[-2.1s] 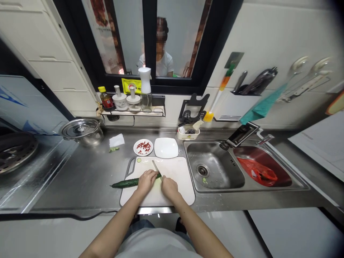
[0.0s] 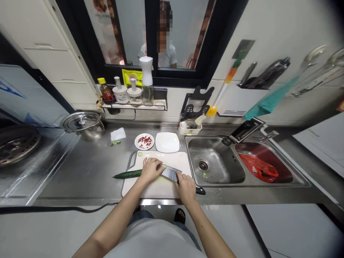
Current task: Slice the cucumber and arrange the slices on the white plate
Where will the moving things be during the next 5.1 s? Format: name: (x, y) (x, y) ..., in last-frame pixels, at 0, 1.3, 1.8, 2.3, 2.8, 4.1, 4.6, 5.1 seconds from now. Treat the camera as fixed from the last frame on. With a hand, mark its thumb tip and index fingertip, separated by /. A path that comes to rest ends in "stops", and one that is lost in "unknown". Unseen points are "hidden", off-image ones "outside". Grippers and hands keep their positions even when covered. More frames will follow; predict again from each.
kitchen knife with black handle: (176, 177) (178, 177) (179, 176) (178, 173) (168, 170) (163, 172) (168, 181) (165, 178)
thin cucumber slice: (163, 167) (142, 154) stops
left hand: (164, 167)/(163, 164) (140, 153)/(140, 151) (140, 153)/(141, 154) (144, 155)/(145, 154) (157, 166)/(157, 166) (157, 171)/(158, 169) stops
right hand: (178, 182)/(177, 172) (184, 184)/(183, 176) (185, 183)/(183, 176) (182, 178)/(181, 175) (170, 174)/(169, 176) (168, 179)/(168, 181) (173, 188)/(171, 189) (171, 185)/(169, 186)

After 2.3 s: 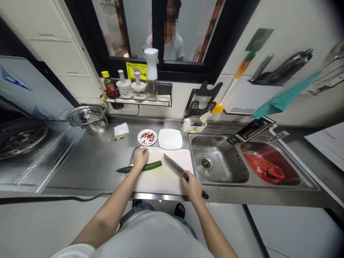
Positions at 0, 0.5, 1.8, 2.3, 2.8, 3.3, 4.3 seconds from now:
kitchen knife with black handle: (180, 171) (170, 167) (166, 169) (170, 178) (167, 174) (166, 172) (165, 172)
left hand: (147, 151)/(148, 150) (159, 162)/(160, 162) (159, 167)/(161, 165) stops
right hand: (184, 176)/(183, 172) (172, 170)/(171, 172) (170, 175)/(170, 178) (174, 184)/(173, 186) (172, 182)/(171, 183) (171, 179)/(169, 180) (170, 179)/(169, 180)

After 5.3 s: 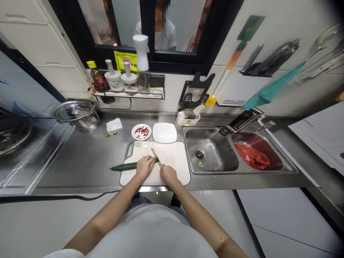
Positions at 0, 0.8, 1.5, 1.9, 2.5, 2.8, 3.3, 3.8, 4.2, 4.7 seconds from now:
kitchen knife with black handle: (159, 161) (159, 163) (158, 159) (160, 164) (159, 160) (159, 161) (162, 167) (165, 171) (168, 166) (170, 160)
right hand: (164, 169)/(163, 169) (165, 170)/(164, 171) (162, 166)/(162, 166) (165, 171)/(164, 171) (164, 168)/(163, 169) (165, 168)/(163, 169) (168, 174)/(166, 174) (170, 177)/(168, 177) (173, 172)/(172, 174) (174, 166)/(173, 161)

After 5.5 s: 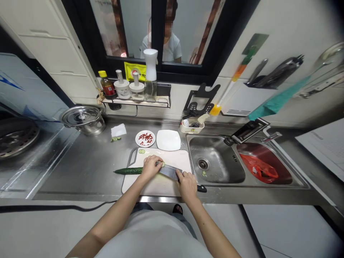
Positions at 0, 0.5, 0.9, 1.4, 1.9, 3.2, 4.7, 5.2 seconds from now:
kitchen knife with black handle: (176, 175) (176, 173) (176, 173) (176, 171) (177, 170) (164, 167) (162, 170) (163, 171)
thin cucumber slice: (163, 164) (145, 152) stops
left hand: (162, 162)/(162, 162) (145, 152)/(144, 153) (143, 151)/(142, 150) (142, 152)/(143, 151) (142, 153)/(142, 150) (158, 166)/(159, 165) stops
right hand: (179, 179)/(177, 170) (182, 180)/(180, 171) (182, 180)/(181, 172) (182, 177)/(180, 171) (181, 174)/(180, 171) (167, 172)/(166, 174) (167, 179)/(165, 179) (167, 181)/(165, 180)

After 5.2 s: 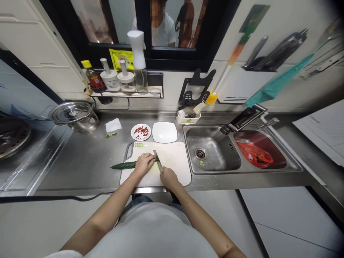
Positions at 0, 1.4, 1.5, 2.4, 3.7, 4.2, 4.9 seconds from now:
kitchen knife with black handle: (160, 163) (157, 159) (157, 158) (159, 164) (161, 170) (169, 170) (172, 169)
right hand: (164, 172)/(162, 172) (162, 169)/(161, 168) (161, 168)/(160, 167) (164, 173)/(163, 172) (167, 178)/(165, 178) (175, 178)/(173, 178) (177, 176)/(176, 165)

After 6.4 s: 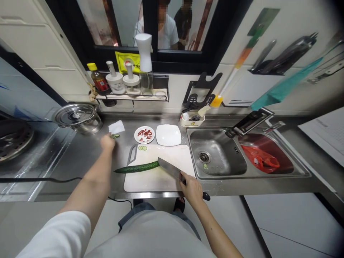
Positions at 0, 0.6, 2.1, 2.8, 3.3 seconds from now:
kitchen knife with black handle: (176, 173) (175, 167) (165, 167) (165, 171) (163, 166)
left hand: (113, 137)/(112, 135) (149, 155)/(150, 155) (158, 165)/(160, 162) stops
right hand: (181, 180)/(180, 172) (178, 174)/(177, 175) (169, 176)/(168, 177) (171, 179)/(169, 180) (168, 176)/(166, 176)

